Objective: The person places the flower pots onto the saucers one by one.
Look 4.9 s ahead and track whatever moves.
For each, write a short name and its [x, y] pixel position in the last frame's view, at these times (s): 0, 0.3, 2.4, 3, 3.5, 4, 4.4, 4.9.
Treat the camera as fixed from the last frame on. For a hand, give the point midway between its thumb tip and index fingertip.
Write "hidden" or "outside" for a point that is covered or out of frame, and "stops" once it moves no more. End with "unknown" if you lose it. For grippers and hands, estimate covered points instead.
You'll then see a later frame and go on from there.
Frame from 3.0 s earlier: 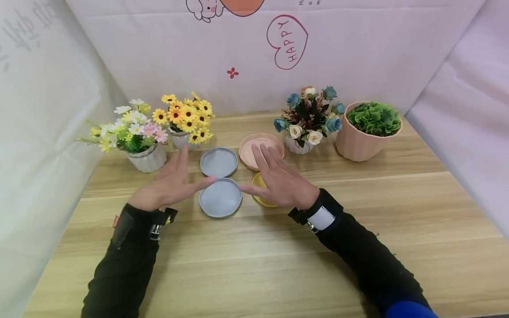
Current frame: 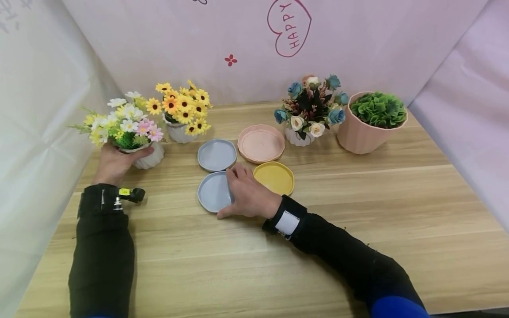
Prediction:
pot of white, pink and yellow daisies: [132, 133] [132, 135] [161, 159] [179, 161] [194, 162] [205, 162] [204, 157] [221, 161]
larger blue-gray saucer: [218, 192] [218, 191] [223, 193] [234, 192] [241, 191] [246, 190] [246, 190] [238, 194]
left hand: [144, 135] [143, 136] [146, 176] [171, 163] [188, 159] [207, 161] [202, 158] [217, 164]
right hand: [226, 194] [227, 194] [232, 194] [243, 193] [249, 191] [254, 190] [254, 189] [248, 188]

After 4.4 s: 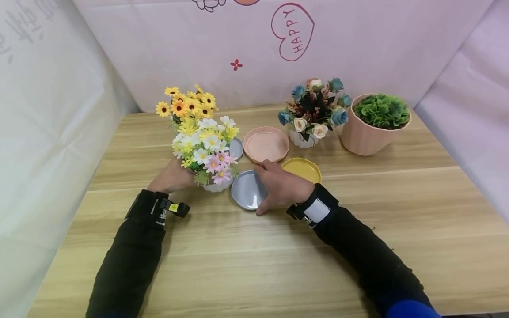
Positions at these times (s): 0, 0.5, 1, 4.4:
pot of white, pink and yellow daisies: [210, 157] [226, 161] [237, 169] hidden
larger blue-gray saucer: [250, 190] [244, 194] [245, 202] [142, 204]
left hand: [208, 159] [222, 165] [239, 173] unknown
right hand: [258, 189] [252, 188] [250, 186] [150, 178]

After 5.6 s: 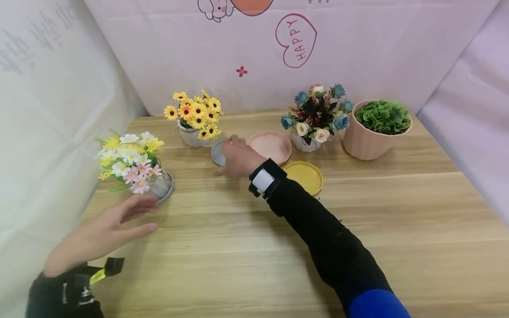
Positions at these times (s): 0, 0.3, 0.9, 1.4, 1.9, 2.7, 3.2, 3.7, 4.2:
smaller blue-gray saucer: [220, 153] [224, 153] [223, 152] [223, 152] [223, 157] [229, 176] [240, 188] [247, 193] [249, 192]
left hand: [163, 209] [198, 184] [194, 139] [195, 130] [200, 122] [199, 122] [198, 127] [199, 126] [203, 126]
right hand: [222, 157] [230, 152] [230, 155] [229, 160] [229, 168] [236, 182] [247, 192] [254, 198] [255, 198]

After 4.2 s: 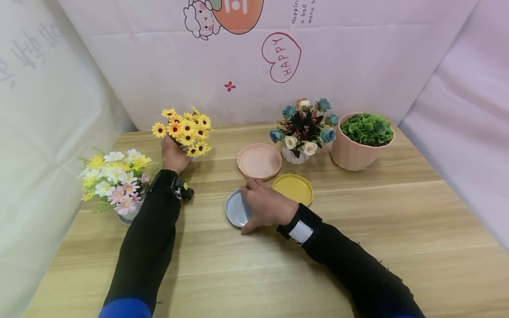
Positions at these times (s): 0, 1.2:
pot of yellow sunflowers: [185, 135] [194, 149]
left hand: [192, 139] [207, 150]

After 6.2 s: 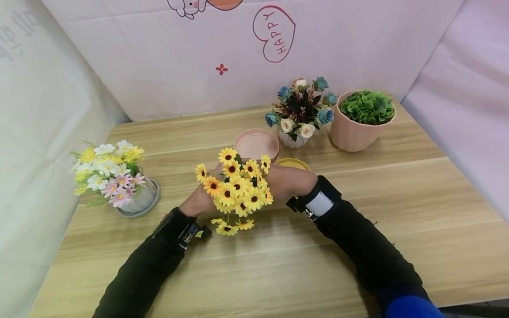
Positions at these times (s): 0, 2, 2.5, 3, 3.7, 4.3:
pot of yellow sunflowers: hidden [198, 168] [187, 153] [177, 143] [169, 137] [169, 135]
smaller blue-gray saucer: hidden hidden [204, 175] hidden hidden [186, 155]

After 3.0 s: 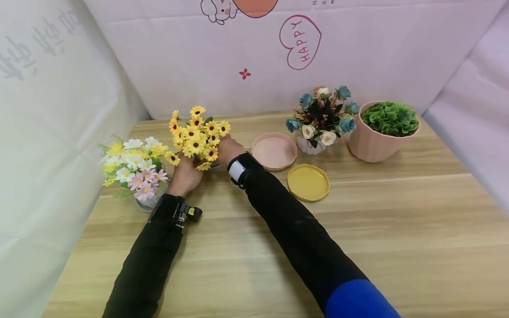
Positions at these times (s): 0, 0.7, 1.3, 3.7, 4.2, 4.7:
yellow saucer: [309, 182] [309, 182] [309, 182] [296, 177] [287, 177] [274, 180]
left hand: [206, 153] [202, 150] [217, 169] [296, 177] [286, 178] [274, 181]

